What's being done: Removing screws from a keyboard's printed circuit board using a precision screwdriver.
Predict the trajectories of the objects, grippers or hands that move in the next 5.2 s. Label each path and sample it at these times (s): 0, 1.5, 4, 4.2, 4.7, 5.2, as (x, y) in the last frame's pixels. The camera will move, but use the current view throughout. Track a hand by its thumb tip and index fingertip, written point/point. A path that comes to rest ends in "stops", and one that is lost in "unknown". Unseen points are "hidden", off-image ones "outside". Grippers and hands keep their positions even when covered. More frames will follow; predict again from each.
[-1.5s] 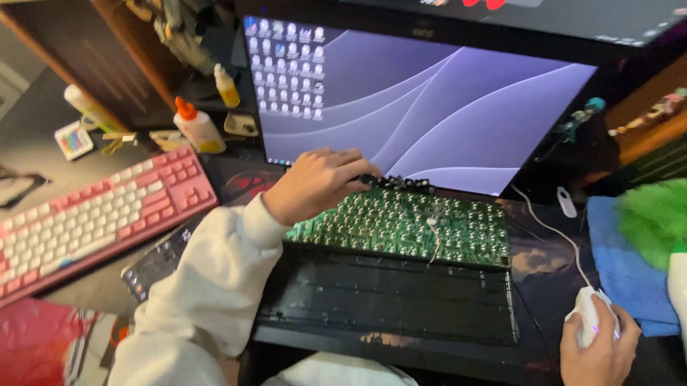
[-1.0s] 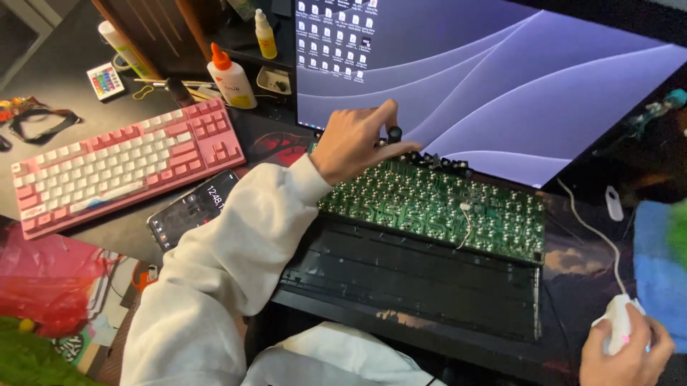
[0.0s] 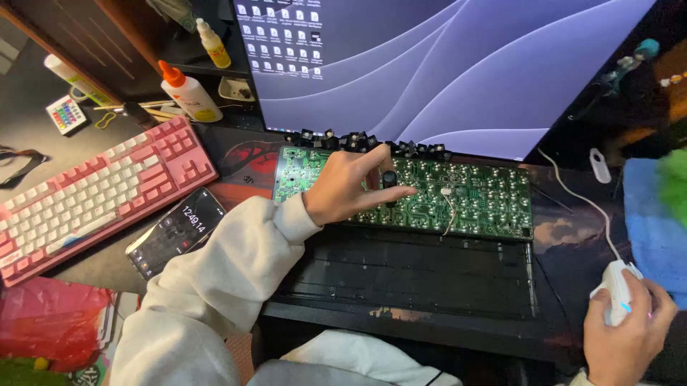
black precision screwdriver: (389, 179) (388, 193) (455, 185) (445, 190) (445, 193) (453, 216)
left hand: (409, 197)/(382, 175) (407, 205)/(393, 190) outside (408, 383)/(403, 364) (411, 270)/(406, 264) (401, 239)/(420, 149)
right hand: (607, 292)/(624, 273) (610, 292)/(627, 273) (456, 182)/(442, 169) (444, 195)/(430, 180) (435, 199)/(439, 194) (425, 228)/(434, 186)

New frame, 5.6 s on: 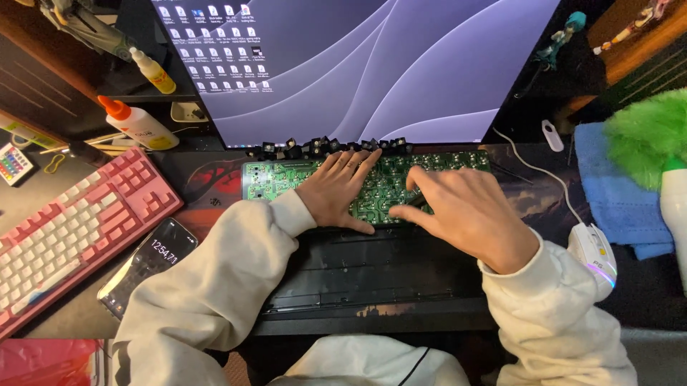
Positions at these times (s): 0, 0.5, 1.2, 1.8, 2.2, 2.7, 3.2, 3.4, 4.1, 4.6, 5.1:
black precision screwdriver: (419, 200) (457, 192) (444, 192) (443, 192) (449, 194) (481, 185) (480, 193) (479, 190) (472, 194) (471, 197) (438, 196)
right hand: (398, 215)/(411, 191) (439, 193)/(453, 195) (427, 195)/(420, 169) (422, 199)/(433, 180) (433, 201)/(437, 185) (466, 192)/(471, 187) (463, 201)/(470, 198) (459, 194)/(470, 192) (454, 202)/(453, 168) (455, 202)/(446, 159) (419, 204)/(426, 199)

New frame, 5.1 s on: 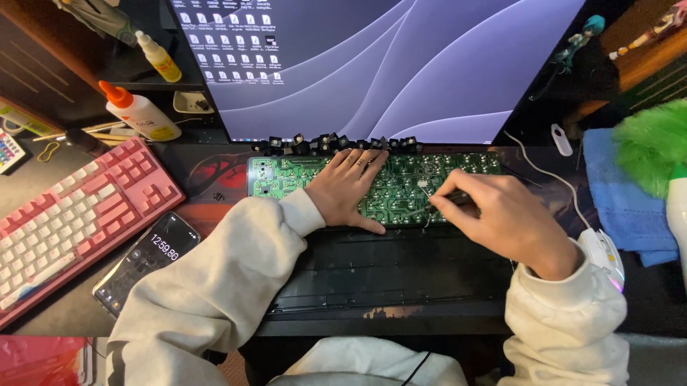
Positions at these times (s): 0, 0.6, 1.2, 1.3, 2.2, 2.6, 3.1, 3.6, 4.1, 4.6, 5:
black precision screwdriver: (456, 197) (437, 201) (433, 200) (436, 201) (465, 193) (464, 193) (439, 191) (437, 203) (425, 193) (435, 196) (444, 206)
white wired mouse: (604, 257) (604, 257) (604, 257) (604, 257) (604, 257) (604, 257) (604, 257) (604, 257) (584, 254) (588, 254) (578, 254)
left hand: (385, 236)/(385, 153) (385, 236)/(386, 154) (384, 235)/(385, 154) (386, 235)/(385, 152) (387, 234)/(387, 151) (386, 236)/(386, 153) (429, 208)/(439, 158) (445, 209)/(446, 184) (438, 198)/(444, 190) (436, 205)/(462, 180) (439, 201)/(472, 184)
right hand: (436, 205)/(443, 200) (419, 207)/(419, 191) (415, 210)/(413, 189) (419, 202)/(405, 180) (449, 196)/(450, 180) (443, 193)/(453, 168) (426, 209)/(448, 142) (452, 213)/(483, 158) (565, 237)/(585, 227) (574, 255)/(588, 233) (564, 256)/(584, 234)

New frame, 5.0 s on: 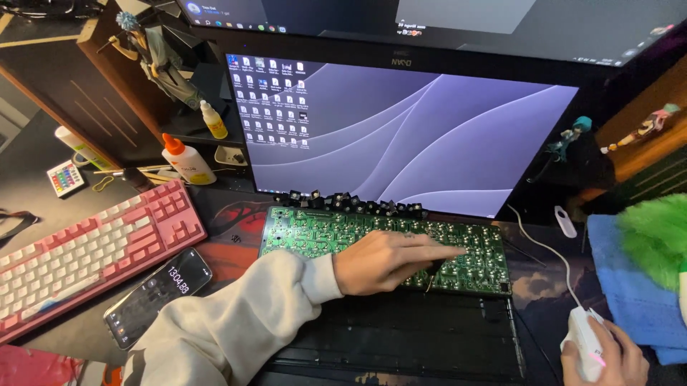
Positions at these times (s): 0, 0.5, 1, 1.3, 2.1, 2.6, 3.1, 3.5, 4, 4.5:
black precision screwdriver: (435, 267) (435, 264) (433, 263) (434, 267) (433, 261) (428, 257) (427, 259) stops
left hand: (431, 263)/(460, 249) (432, 263)/(458, 244) (432, 266)/(449, 254) (423, 257)/(451, 257) (434, 272)/(448, 251) (431, 272)/(434, 247) (431, 274)/(433, 250) (432, 275)/(432, 252) (432, 275)/(431, 250) (433, 279)/(420, 252)
right hand: (571, 341)/(590, 319) (574, 350)/(585, 322) (579, 350)/(589, 321) (577, 351)/(588, 323) (578, 351)/(586, 323) (589, 350)/(601, 325) (591, 351)/(602, 325) (588, 349)/(607, 324) (587, 344)/(606, 324) (585, 342)/(609, 324)

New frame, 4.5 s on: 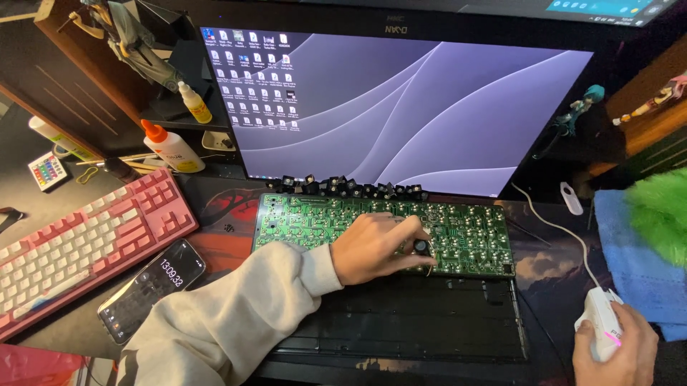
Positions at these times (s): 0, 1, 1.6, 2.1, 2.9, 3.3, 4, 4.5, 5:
left hand: (433, 267)/(418, 238) (428, 243)/(454, 229) (431, 246)/(451, 220) (433, 264)/(425, 233) (433, 261)/(433, 238) (433, 274)/(417, 240) (431, 250)/(436, 227) (424, 244)/(438, 224) (425, 243)/(449, 219)
right hand: (590, 323)/(615, 304) (591, 319)/(606, 301) (591, 318)/(606, 301) (583, 327)/(595, 300) (585, 335)/(595, 303) (584, 329)/(599, 299) (582, 325)/(608, 301) (587, 329)/(610, 305) (585, 329)/(609, 307)

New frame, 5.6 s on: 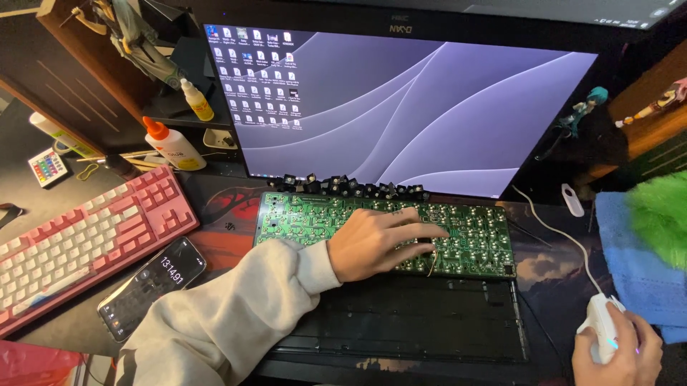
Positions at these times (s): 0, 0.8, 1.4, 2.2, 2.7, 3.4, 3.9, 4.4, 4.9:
left hand: (431, 250)/(445, 232) (434, 267)/(431, 239) (433, 258)/(431, 232) (433, 259)/(436, 238) (429, 251)/(452, 222) (428, 249)/(457, 230) (435, 262)/(448, 237) (434, 257)/(452, 231) (436, 264)/(432, 239)

